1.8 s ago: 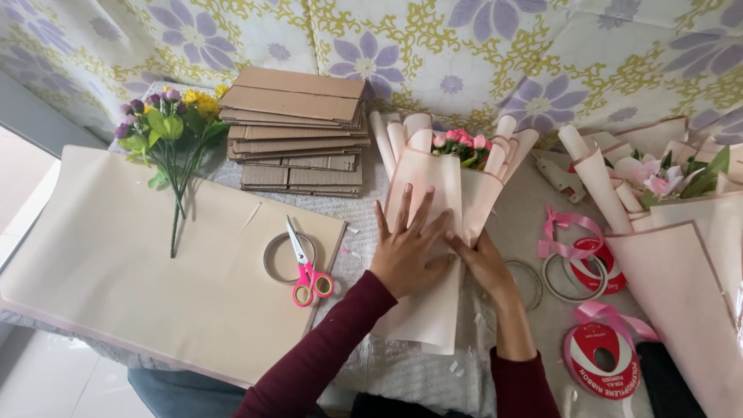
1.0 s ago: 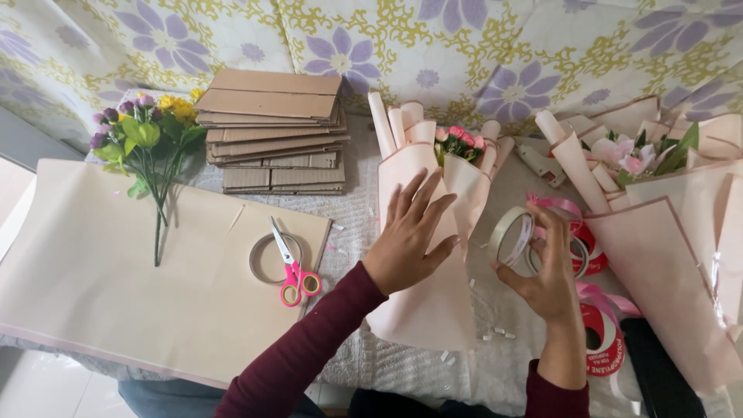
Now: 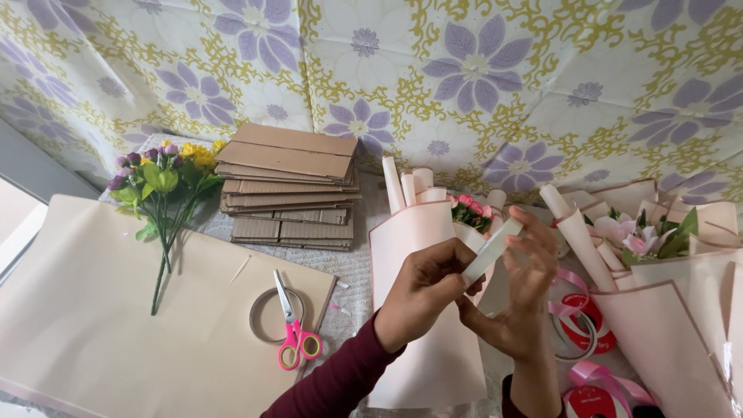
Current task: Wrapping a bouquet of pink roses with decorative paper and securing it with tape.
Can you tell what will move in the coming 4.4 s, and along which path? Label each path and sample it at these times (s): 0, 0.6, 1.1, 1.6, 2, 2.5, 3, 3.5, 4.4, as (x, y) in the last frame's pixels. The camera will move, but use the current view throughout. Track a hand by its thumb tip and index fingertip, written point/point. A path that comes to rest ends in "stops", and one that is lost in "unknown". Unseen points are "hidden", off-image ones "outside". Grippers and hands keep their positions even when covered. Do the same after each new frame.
roll of clear tape: (489, 253) (489, 251) (470, 233) (463, 235) (474, 273) (412, 312) (285, 336) (278, 331) (329, 309)
pink-handled scissors: (294, 329) (294, 329) (294, 329) (294, 329) (294, 329) (294, 329) (294, 329) (304, 335) (393, 295)
left hand: (468, 280)/(471, 281) (473, 267)/(486, 271) (482, 267)/(483, 248) (488, 274)/(482, 251) (494, 323)/(492, 232) (450, 297)/(439, 264) (309, 308)/(319, 249) (291, 308)/(298, 248) (347, 311)/(360, 244)
right hand: (462, 287)/(510, 239) (467, 287)/(514, 232) (493, 266)/(497, 244) (501, 259)/(500, 255) (508, 255)/(506, 259) (470, 228)/(470, 230) (308, 232)/(314, 235) (301, 361)/(325, 333) (389, 336)/(380, 324)

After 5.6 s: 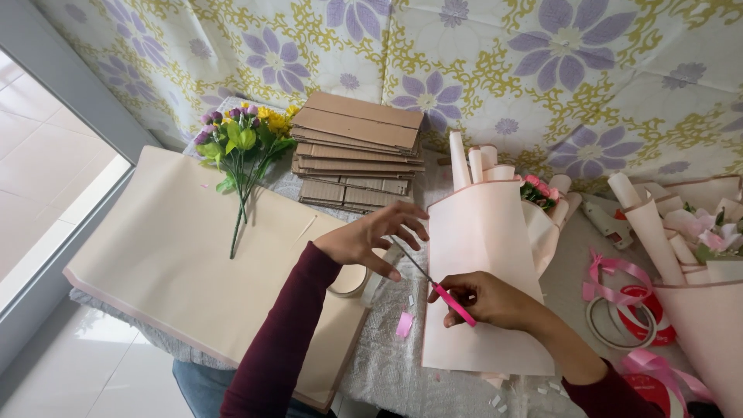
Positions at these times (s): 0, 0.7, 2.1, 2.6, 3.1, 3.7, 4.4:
roll of clear tape: (374, 276) (356, 263) (329, 245) stops
pink-handled scissors: (438, 289) (396, 305) (342, 292) stops
pale pink wrapping paper sheet: (484, 271) (484, 271) (476, 279) (376, 279) (394, 283) (439, 288) (429, 310)
left hand: (401, 284)/(425, 218) (364, 253)/(351, 192) (486, 254)/(432, 206) (371, 255)/(337, 230) (380, 258)/(358, 237) (371, 298)/(376, 255) (433, 333)/(430, 266)
right hand: (438, 330)/(433, 305) (393, 321)/(409, 311) (489, 275)/(492, 273) (370, 286)/(400, 261) (406, 292)/(442, 270) (446, 295)/(486, 260) (430, 316)/(464, 278)

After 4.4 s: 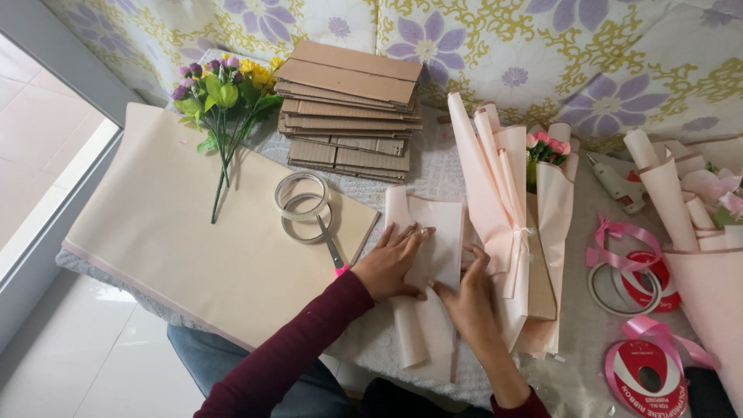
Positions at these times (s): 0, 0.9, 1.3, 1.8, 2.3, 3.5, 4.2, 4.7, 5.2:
pale pink wrapping paper sheet: (426, 279) (423, 278) (421, 278) (419, 281) (418, 279) (417, 280) (417, 278) (412, 251) (426, 198)
left hand: (430, 301)/(428, 233) (421, 302)/(427, 222) (418, 298)/(411, 245) (415, 304)/(407, 231) (415, 304)/(409, 230) (413, 304)/(410, 232) (415, 308)/(411, 229) (405, 239)/(399, 216) (395, 162)/(425, 169)
right hand: (428, 285)/(464, 246) (463, 222)/(459, 221) (431, 262)/(437, 247) (423, 276)/(431, 255) (422, 270)/(422, 242) (416, 277)/(413, 240) (418, 234)/(431, 227) (415, 253)/(421, 240) (404, 280)/(421, 234)

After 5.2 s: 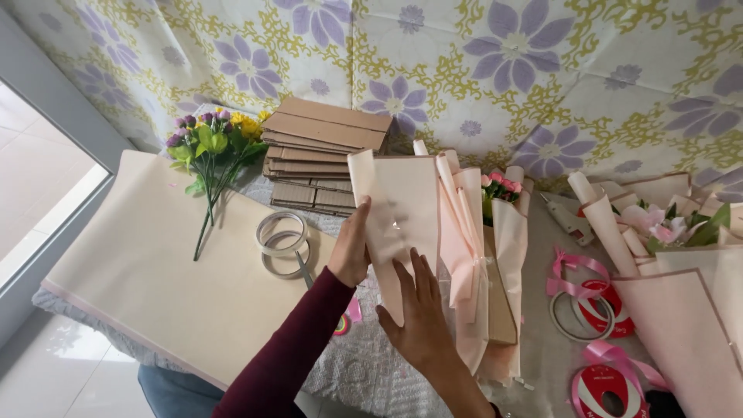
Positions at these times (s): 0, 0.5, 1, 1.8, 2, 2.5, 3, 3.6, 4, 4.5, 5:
pale pink wrapping paper sheet: (397, 230) (407, 221) (489, 280) (444, 289) (446, 295) (450, 293) (456, 289) (458, 289) (463, 290) (460, 291) (455, 288)
left hand: (366, 197)/(394, 204) (366, 185)/(397, 181) (476, 260)/(441, 243) (451, 259)/(441, 219) (475, 281)/(448, 229) (485, 228)/(457, 182) (482, 277)/(467, 220) (488, 238)/(449, 194) (481, 248)/(451, 198) (497, 247)/(499, 201) (494, 194)/(479, 209)
right hand: (378, 306)/(392, 262) (416, 286)/(419, 239) (505, 282)/(516, 253) (444, 301)/(469, 262) (447, 308)/(479, 265) (445, 299)/(488, 261) (457, 301)/(496, 254) (422, 310)/(455, 265) (419, 314)/(462, 267) (423, 312)/(464, 270) (425, 313)/(461, 263)

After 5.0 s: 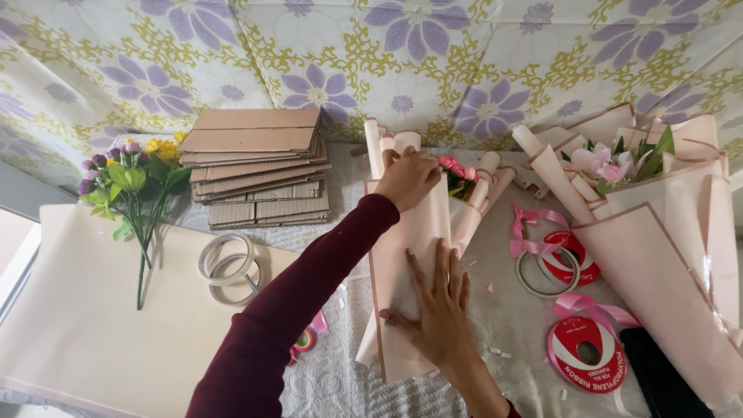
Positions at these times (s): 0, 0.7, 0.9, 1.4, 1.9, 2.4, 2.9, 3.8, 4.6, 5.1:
pale pink wrapping paper sheet: (411, 275) (411, 270) (409, 269) (396, 267) (389, 284) (400, 276) (375, 275) (399, 268) (368, 215) (372, 218)
wrapped bouquet of pink roses: (459, 223) (459, 223) (445, 229) (383, 211) (389, 220) (399, 212) (317, 234) (366, 204) (283, 165) (280, 175)
left hand: (434, 167)/(423, 185) (434, 255)/(386, 215) (427, 256)/(384, 215) (380, 213)/(355, 183) (372, 217)/(353, 181) (346, 246)/(317, 229) (391, 261)/(317, 212) (392, 263)/(354, 206) (374, 207)/(318, 195) (373, 216)/(328, 205)
right hand: (380, 312)/(409, 250) (440, 282)/(471, 268) (424, 287)/(426, 259) (413, 295)/(441, 241) (421, 303)/(447, 242) (424, 299)/(476, 238) (398, 316)/(441, 241) (423, 304)/(453, 223) (374, 312)/(424, 241) (376, 325)/(433, 246)

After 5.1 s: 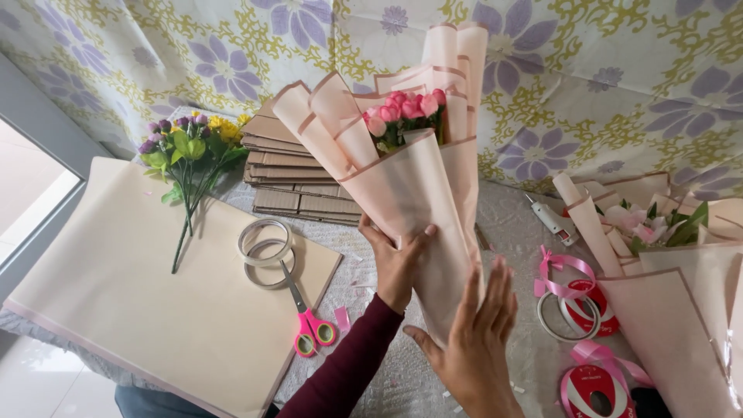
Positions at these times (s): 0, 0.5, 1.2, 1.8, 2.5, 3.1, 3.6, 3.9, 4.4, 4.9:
pale pink wrapping paper sheet: (423, 230) (437, 262) (444, 280) (442, 284) (433, 293) (436, 308) (450, 295) (435, 268) (420, 260) (413, 265)
wrapped bouquet of pink roses: (416, 168) (452, 192) (490, 208) (496, 207) (446, 212) (433, 215) stops
left hand: (429, 227)/(379, 210) (440, 262)/(392, 218) (443, 281)/(427, 220) (502, 217)/(465, 207) (440, 194)/(415, 196) (435, 202)/(417, 211) (434, 229)/(413, 229) (433, 253)/(439, 242) (401, 227)/(414, 243) (397, 233)/(411, 234)
right hand: (404, 332)/(479, 266) (430, 322)/(502, 276) (442, 310)/(461, 265) (445, 315)/(470, 265) (451, 336)/(448, 288) (448, 279)/(448, 259) (454, 266)/(469, 254) (418, 279)/(434, 250) (424, 259)/(429, 248) (418, 254)/(445, 249)

